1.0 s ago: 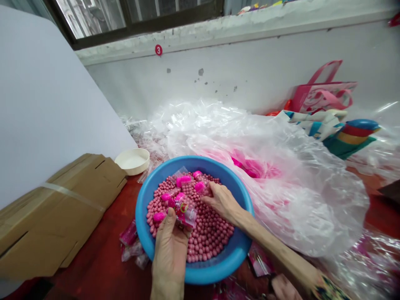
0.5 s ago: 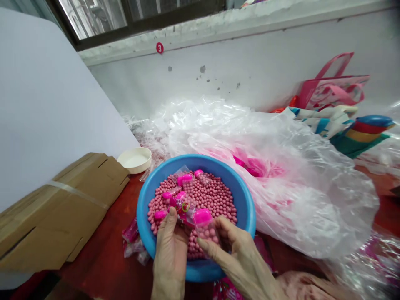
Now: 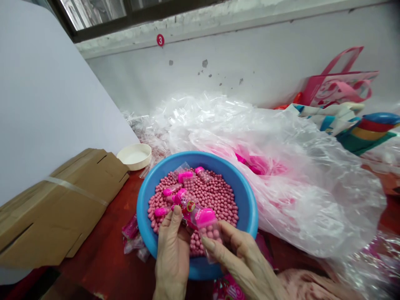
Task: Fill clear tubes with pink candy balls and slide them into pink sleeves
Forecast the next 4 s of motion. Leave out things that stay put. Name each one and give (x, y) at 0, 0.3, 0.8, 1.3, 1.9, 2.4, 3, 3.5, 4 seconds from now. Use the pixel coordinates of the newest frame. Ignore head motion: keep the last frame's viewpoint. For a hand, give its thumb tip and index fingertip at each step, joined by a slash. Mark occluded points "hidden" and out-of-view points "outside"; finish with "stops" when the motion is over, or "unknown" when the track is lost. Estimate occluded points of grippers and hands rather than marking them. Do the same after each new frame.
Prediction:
clear candy tube with pink cap: (208, 226) (207, 235) (209, 231) (209, 232) (206, 232) (204, 234) (207, 233) (203, 228) (200, 228)
pink printed sleeve: (188, 208) (192, 218) (193, 209) (194, 210) (193, 211) (193, 213) (200, 215) (191, 208) (193, 208)
left hand: (181, 203)/(183, 204) (183, 203)/(186, 205) (198, 212)/(193, 202) (202, 217)/(193, 201) (203, 220)/(194, 203) (210, 229)/(202, 212) (213, 230)/(215, 220) (199, 214)/(207, 209) (190, 214)/(203, 213)
right hand: (204, 237)/(207, 247) (208, 248)/(209, 258) (206, 240)/(202, 238) (211, 243)/(203, 232) (207, 244)/(197, 235) (206, 248)/(199, 249) (209, 243)/(202, 249) (203, 244)/(197, 242) (201, 239)/(198, 251)

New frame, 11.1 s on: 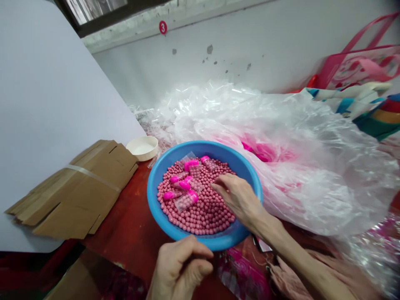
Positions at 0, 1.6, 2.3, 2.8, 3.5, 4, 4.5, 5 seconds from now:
pink printed sleeve: hidden hidden hidden (252, 274) (256, 272) (260, 291) (257, 274) (232, 235)
left hand: (208, 267)/(215, 263) (219, 275)/(218, 263) (224, 272)/(226, 257) (234, 271)/(232, 281) (222, 258)/(231, 255) (239, 273)/(238, 257) (241, 259)/(248, 268) (222, 233)/(217, 231)
right hand: (212, 184)/(213, 186) (237, 254)/(240, 255) (246, 259)/(242, 268) (259, 256)/(259, 274) (270, 259)/(265, 264) (266, 267)/(263, 277) (269, 294)/(257, 250) (223, 253)/(225, 246)

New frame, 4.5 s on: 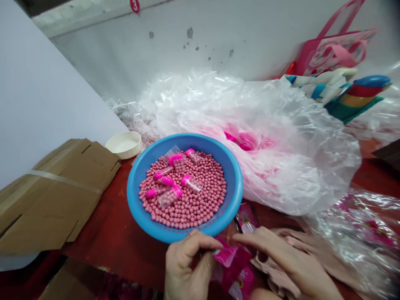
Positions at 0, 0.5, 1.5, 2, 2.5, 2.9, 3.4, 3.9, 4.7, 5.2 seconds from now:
clear candy tube with pink cap: (192, 184) (192, 184) (192, 184) (192, 184) (191, 184) (194, 194) (190, 207) (190, 211) (192, 206) (189, 203)
pink printed sleeve: (233, 262) (209, 228) (174, 219) (175, 209) (164, 195) (164, 190) (167, 192) (168, 191) (172, 186) (171, 186)
left hand: (218, 250)/(224, 258) (198, 227)/(193, 226) (172, 212)/(167, 211) (175, 203)/(171, 198) (153, 186)/(157, 183) (151, 182)/(157, 178) (155, 182)/(157, 180) (157, 183)/(160, 182) (179, 192)/(174, 184) (177, 191)/(179, 183)
right hand: (241, 282)/(233, 239) (200, 247)/(202, 240) (194, 223)/(189, 242) (183, 204)/(192, 221) (193, 189)/(193, 183) (194, 203)/(205, 210) (193, 219)/(194, 213) (195, 220)/(190, 218) (196, 215)/(193, 208) (193, 215)/(191, 208)

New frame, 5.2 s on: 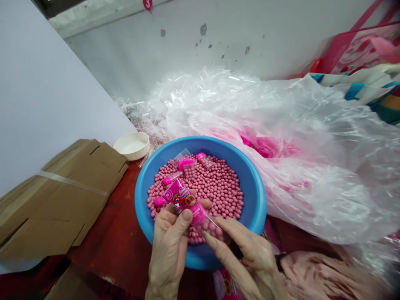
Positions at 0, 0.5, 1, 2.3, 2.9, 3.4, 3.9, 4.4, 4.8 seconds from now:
clear candy tube with pink cap: (206, 222) (208, 221) (205, 222) (203, 214) (205, 212) (200, 213) (204, 208) (199, 216) (205, 218)
pink printed sleeve: (185, 199) (187, 195) (183, 199) (188, 193) (193, 191) (185, 194) (192, 188) (186, 193) (190, 197)
left hand: (193, 206)/(194, 196) (196, 208)/(195, 197) (189, 212)/(197, 204) (194, 203)/(197, 196) (200, 205)/(207, 196) (191, 204)/(192, 196) (193, 202)/(201, 194) (186, 196)/(199, 195) (191, 201)/(206, 199)
right hand: (211, 237)/(210, 229) (219, 239)/(214, 224) (217, 240)/(212, 223) (211, 234)/(212, 213) (209, 229)/(210, 211) (206, 231)/(201, 215) (208, 221)/(203, 218) (200, 227)/(193, 229) (204, 226)/(196, 224)

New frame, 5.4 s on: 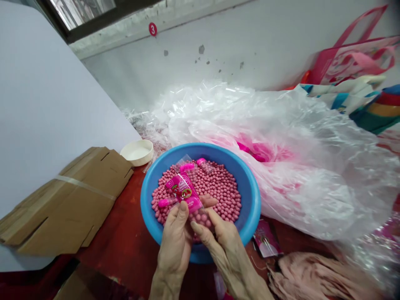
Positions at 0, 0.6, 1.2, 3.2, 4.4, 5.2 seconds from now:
clear candy tube with pink cap: (199, 212) (194, 217) (197, 222) (207, 210) (213, 213) (210, 210)
pink printed sleeve: (185, 193) (178, 198) (184, 202) (215, 193) (223, 201) (210, 193)
left hand: (187, 198)/(202, 195) (187, 201)/(198, 199) (196, 211)/(209, 210) (212, 215)/(219, 220) (218, 218)/(222, 228) (213, 211)/(216, 220)
right hand: (193, 219)/(190, 217) (192, 225)/(188, 226) (196, 229)/(192, 209) unknown

